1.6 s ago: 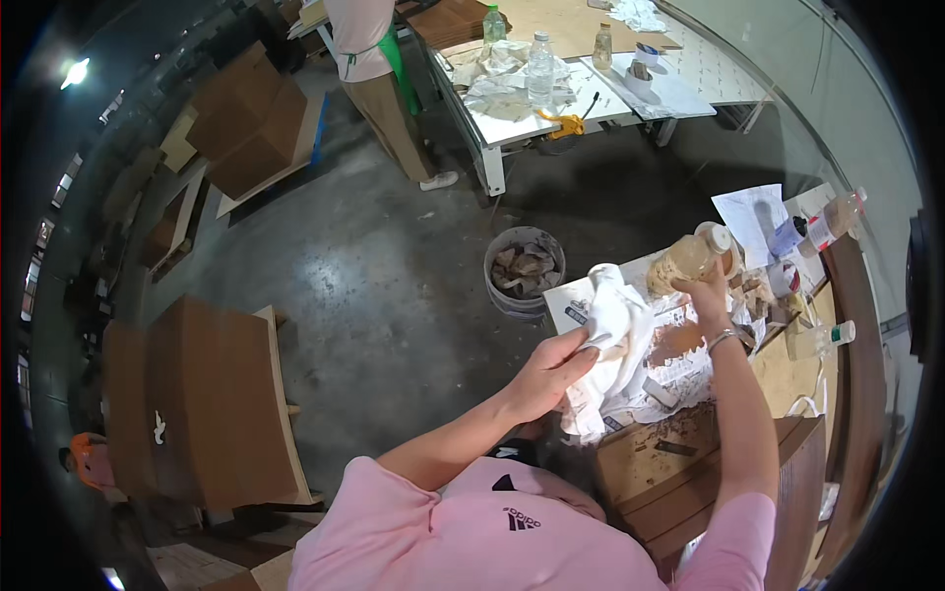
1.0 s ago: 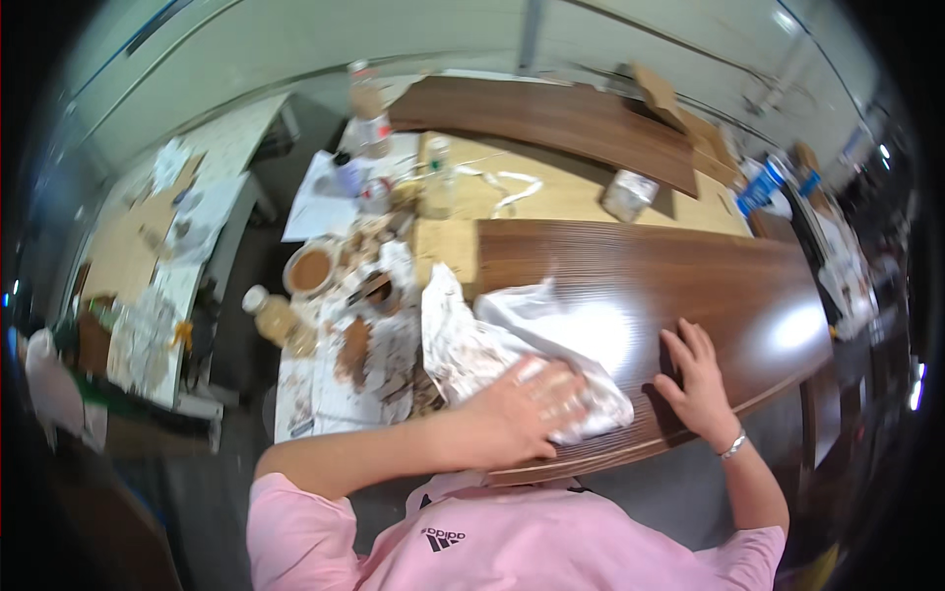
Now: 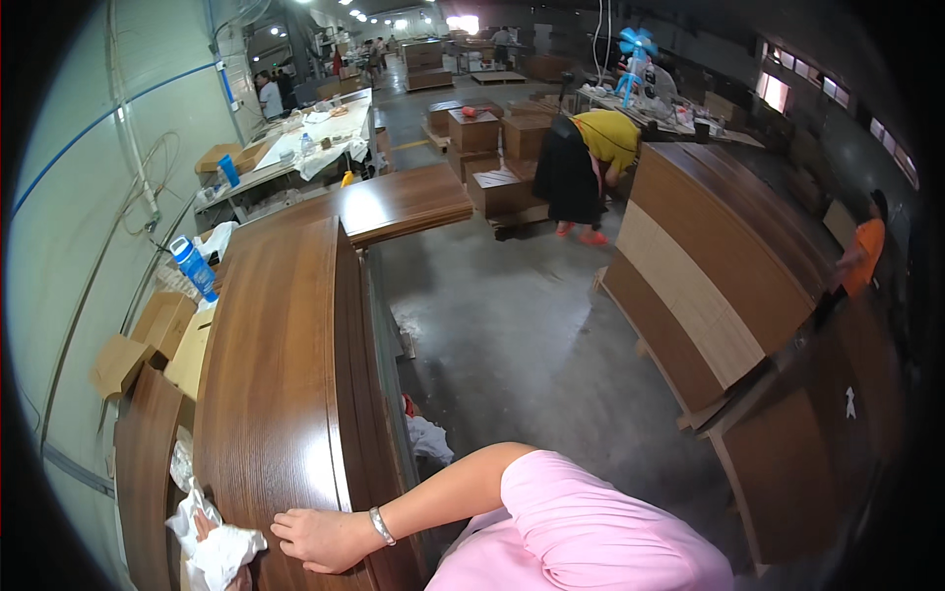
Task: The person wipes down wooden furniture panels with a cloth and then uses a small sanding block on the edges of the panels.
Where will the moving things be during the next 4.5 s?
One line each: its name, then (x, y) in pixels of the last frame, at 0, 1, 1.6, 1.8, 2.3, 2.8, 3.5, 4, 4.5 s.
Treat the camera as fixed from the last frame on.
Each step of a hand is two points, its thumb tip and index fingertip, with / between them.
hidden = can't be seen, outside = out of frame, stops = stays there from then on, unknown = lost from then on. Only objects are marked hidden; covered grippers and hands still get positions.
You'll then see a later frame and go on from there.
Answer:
stained white cloth: (216, 544) (244, 422) (317, 576) (318, 556) (324, 531) outside (246, 572) (192, 558) (193, 569)
long glossy brown wooden panel: (273, 384) (298, 386) (280, 433) (280, 433) (280, 433) (280, 433) (246, 580) (254, 583) (280, 580)
left hand: (247, 528)/(230, 510) (281, 408)/(264, 381) (392, 584)/(355, 551) (392, 564)/(362, 531) (387, 547)/(366, 508) outside/(335, 588) (283, 581)/(260, 552) (220, 549)/(210, 529) (223, 552)/(197, 537)
right hand: (310, 565)/(301, 547) (351, 484)/(325, 470) (349, 457)/(330, 447) (352, 430)/(341, 424) (473, 450)/(469, 448) (356, 510)/(353, 502) (278, 542)/(292, 545) (283, 547)/(299, 553) (262, 540)/(283, 532)

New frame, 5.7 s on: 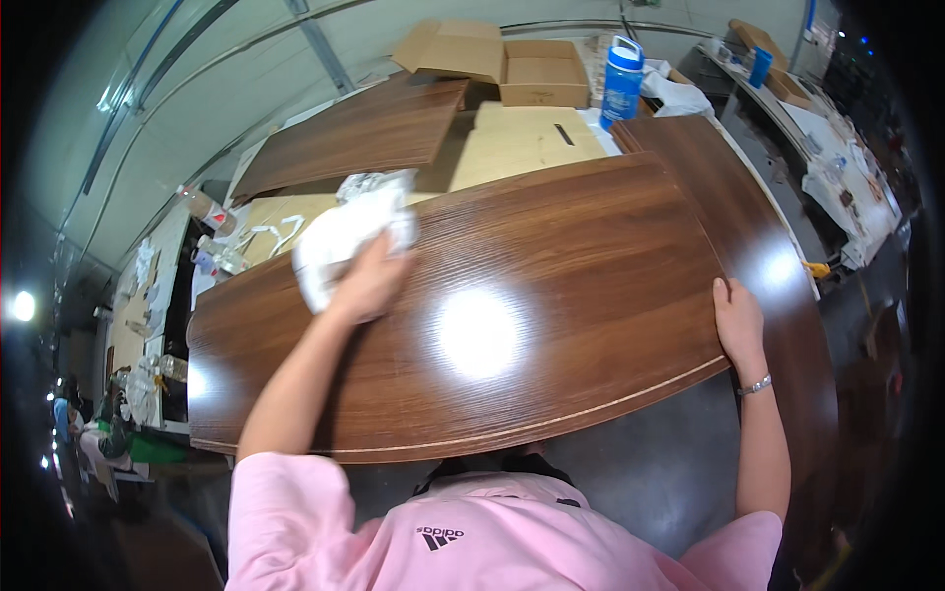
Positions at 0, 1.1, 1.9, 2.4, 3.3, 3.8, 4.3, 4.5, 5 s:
stained white cloth: (351, 236) (607, 299) (590, 301) (451, 349) (197, 441) (190, 438) (246, 449) (206, 451) (359, 372)
long glossy brown wooden panel: (472, 310) (451, 311) (503, 306) (438, 321) (431, 320) (452, 306) stops
left hand: (416, 260)/(405, 237) (618, 429)/(649, 367) (590, 450)/(621, 374) (464, 482)/(485, 427) (254, 458)/(241, 434) (199, 437)/(191, 413) (277, 460)/(274, 437) (264, 452)/(258, 436) (457, 412)/(469, 386)
right hand: (719, 278)/(724, 297) (723, 264)/(726, 285) (743, 253)/(743, 274) (727, 257)/(733, 277) (715, 253)/(722, 235) (566, 318)/(554, 280) (562, 318)/(547, 282) (563, 323)/(552, 285) (538, 331)/(534, 295)

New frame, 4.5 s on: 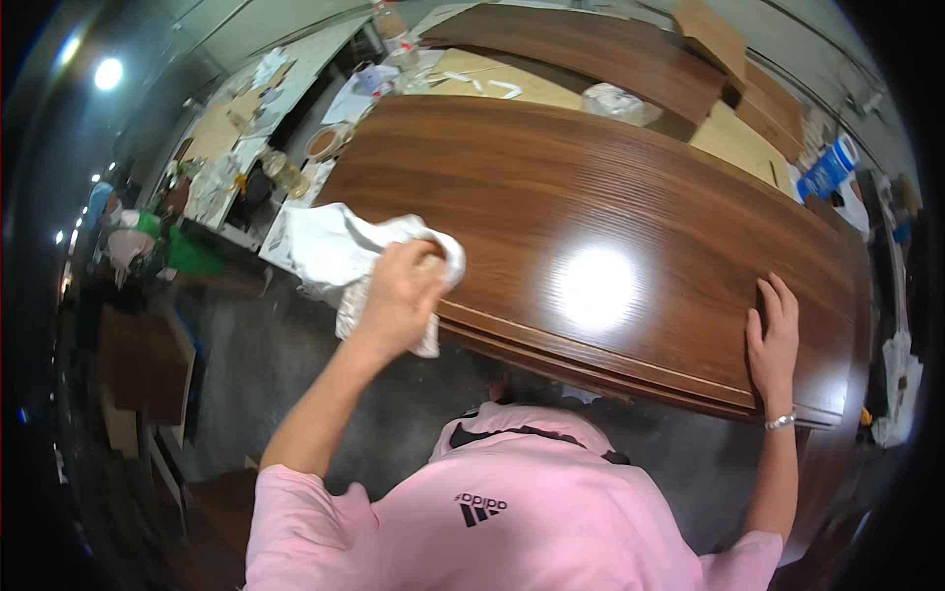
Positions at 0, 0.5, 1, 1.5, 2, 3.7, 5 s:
stained white cloth: (369, 266) (616, 262) (646, 275) (821, 341) (805, 350) (718, 267) (445, 279)
left hand: (448, 293)/(452, 274) (678, 337)/(689, 322) (669, 290)/(693, 277) (560, 183)/(571, 169) (569, 184)/(581, 170) (674, 279)/(693, 250) (386, 236)/(365, 189)
right hand: (756, 313)/(763, 281) (744, 308)/(755, 281) (675, 290)/(705, 236) (782, 343)/(810, 332) (775, 364)/(805, 354) (764, 242)/(720, 228) (504, 261)/(517, 255)

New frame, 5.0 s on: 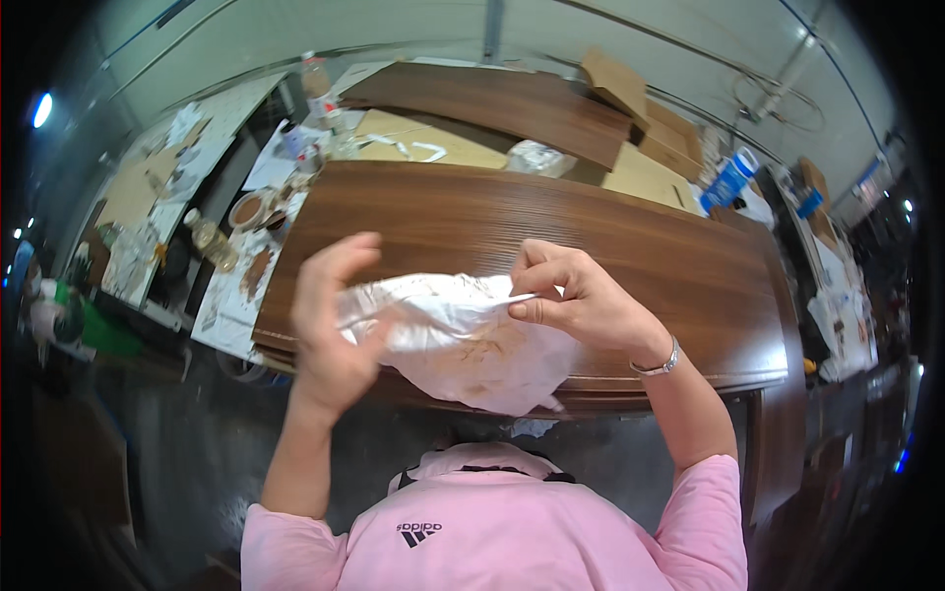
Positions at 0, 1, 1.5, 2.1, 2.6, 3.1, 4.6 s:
stained white cloth: (458, 337) (212, 341) (208, 345) (208, 337) (204, 336) (212, 338) (209, 308)
white-capped bottle of yellowish liquid: (211, 241) (211, 241) (202, 255) (209, 300) (217, 281) (218, 284) (211, 245)
left hand: (390, 301)/(371, 253) (197, 347)/(197, 326) (196, 359)/(195, 335) (189, 336)/(197, 323) (188, 335)/(196, 322) (196, 339)/(202, 325) (189, 330)/(198, 309)
right hand: (509, 313)/(515, 306) (229, 251)/(240, 220) (208, 270)/(205, 244) (228, 300)/(215, 283) (229, 273)/(225, 267) (233, 277)/(230, 272) (336, 229)/(328, 203)

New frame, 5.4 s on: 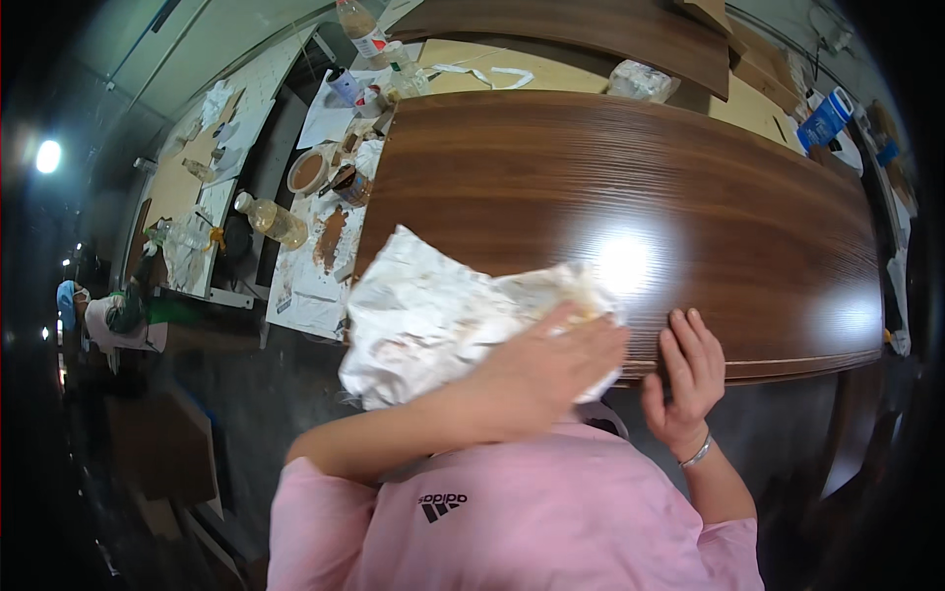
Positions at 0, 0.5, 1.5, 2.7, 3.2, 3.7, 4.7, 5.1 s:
stained white cloth: (465, 325) (463, 342) (524, 343) (422, 360) (455, 372) (458, 374) (471, 352) (445, 355)
left hand: (582, 389)/(623, 353) (532, 374)/(566, 332) (606, 429)/(658, 370) (528, 360)/(527, 344) (525, 359)/(527, 334) (519, 365)/(528, 341) (492, 390)/(534, 368) (480, 385)/(520, 362)
right hand: (656, 367)/(671, 329) (632, 387)/(662, 339) (627, 377)/(661, 342) stops

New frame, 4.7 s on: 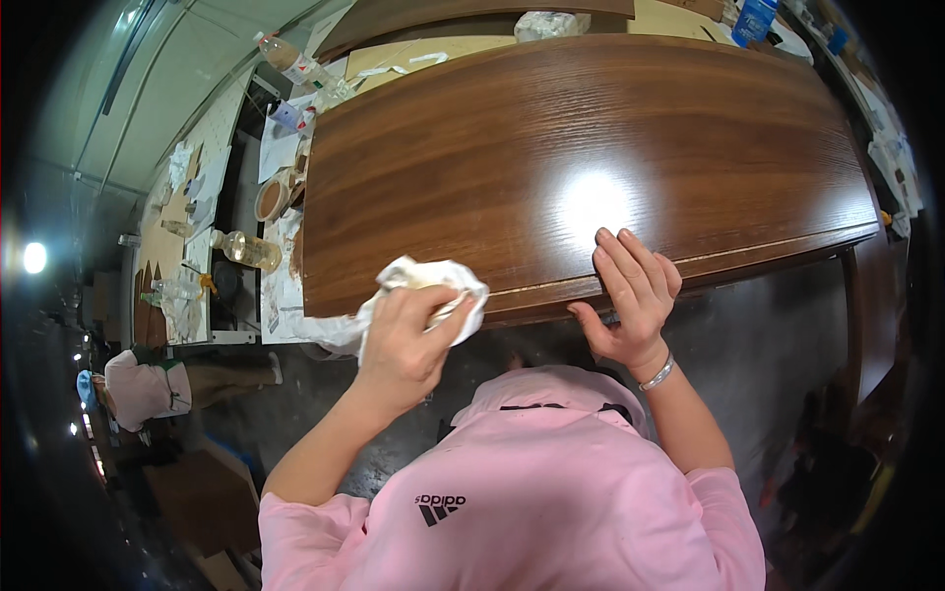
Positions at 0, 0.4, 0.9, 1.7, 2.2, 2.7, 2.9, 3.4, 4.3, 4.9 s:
stained white cloth: (406, 306) (384, 315) (306, 314) (445, 254) (374, 241) (267, 286) (310, 264) (324, 238) (355, 173) (374, 90)
long glossy brown wooden panel: (588, 163) (588, 163) (588, 163) (588, 163) (299, 215) (254, 257) (312, 250) (315, 226) (327, 212) (316, 213)
left hand: (440, 340)/(469, 306) (428, 338)/(455, 304) (284, 279)/(286, 243) (474, 334)/(535, 320) (411, 323)/(442, 322) (293, 319)/(302, 332) (323, 296)/(346, 301) (347, 280)/(373, 273) (392, 197)/(419, 171) (433, 85)/(449, 59)
right hand: (577, 299)/(599, 253) (579, 297)/(603, 251) (583, 296)/(610, 250) (755, 345)/(774, 333) (505, 292)/(494, 278) (326, 313)/(350, 316) (429, 288)/(459, 275) (465, 281)/(475, 266) (473, 296)/(484, 269) (462, 296)/(474, 271)

